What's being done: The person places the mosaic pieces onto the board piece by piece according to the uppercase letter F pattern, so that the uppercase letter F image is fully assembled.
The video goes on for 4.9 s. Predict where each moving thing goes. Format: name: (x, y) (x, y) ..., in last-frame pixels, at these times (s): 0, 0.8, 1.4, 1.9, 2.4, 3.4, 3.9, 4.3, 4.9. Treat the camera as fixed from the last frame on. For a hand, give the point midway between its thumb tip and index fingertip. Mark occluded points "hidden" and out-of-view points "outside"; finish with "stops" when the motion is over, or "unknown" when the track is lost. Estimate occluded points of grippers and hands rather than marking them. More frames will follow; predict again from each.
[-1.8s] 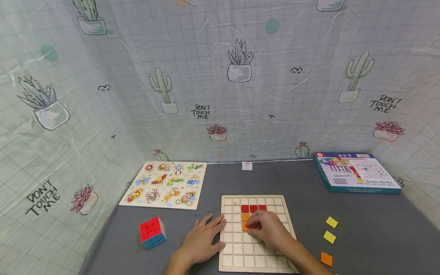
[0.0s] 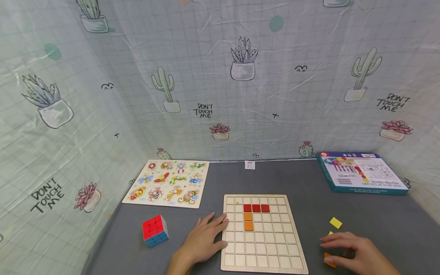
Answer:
orange square mosaic tile: (329, 260) (329, 260) (329, 259) (321, 243) (291, 238) (251, 237) stops
right hand: (324, 254) (329, 266) (328, 263) (318, 249) (289, 240) (248, 240) stops

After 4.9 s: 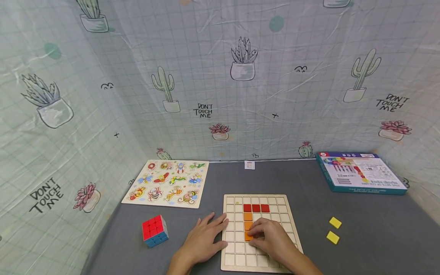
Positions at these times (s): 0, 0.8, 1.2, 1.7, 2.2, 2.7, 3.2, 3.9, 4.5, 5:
orange square mosaic tile: hidden hidden hidden hidden hidden hidden hidden (308, 247) (291, 235) (275, 240)
right hand: (247, 241) (248, 242) (261, 239) (300, 254) outside outside outside (306, 249) (289, 237) (274, 243)

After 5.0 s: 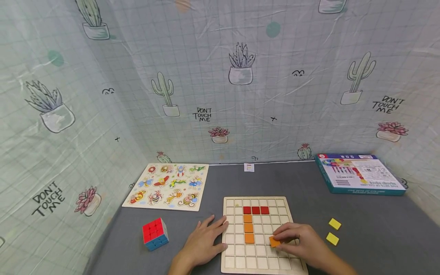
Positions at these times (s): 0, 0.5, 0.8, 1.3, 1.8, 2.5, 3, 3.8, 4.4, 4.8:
orange square mosaic tile: (274, 241) (260, 246) (252, 248) stops
right hand: (273, 244) (259, 250) (249, 252) (246, 255) (246, 255) (248, 253) (288, 225) (332, 222) (333, 229) (333, 227)

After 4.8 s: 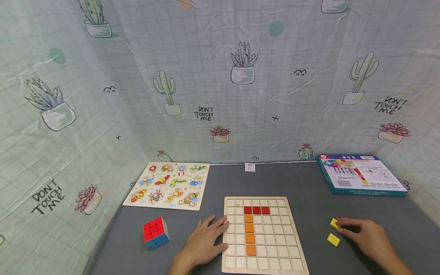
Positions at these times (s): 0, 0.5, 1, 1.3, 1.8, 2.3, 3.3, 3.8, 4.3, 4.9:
yellow square mosaic tile: (335, 223) (334, 219) (317, 210) (302, 214) (275, 226) (260, 228) stops
right hand: (335, 228) (335, 223) (317, 214) (302, 217) (273, 228) (258, 231) (257, 232) (256, 232) (266, 230) (313, 229)

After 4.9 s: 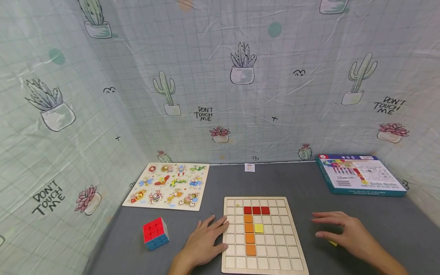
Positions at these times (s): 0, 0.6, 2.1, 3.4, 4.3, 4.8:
yellow square mosaic tile: (333, 243) (332, 241) (323, 227) (276, 224) (268, 228) (268, 228)
right hand: (313, 229) (329, 246) (322, 231) (274, 227) (267, 231) (267, 232)

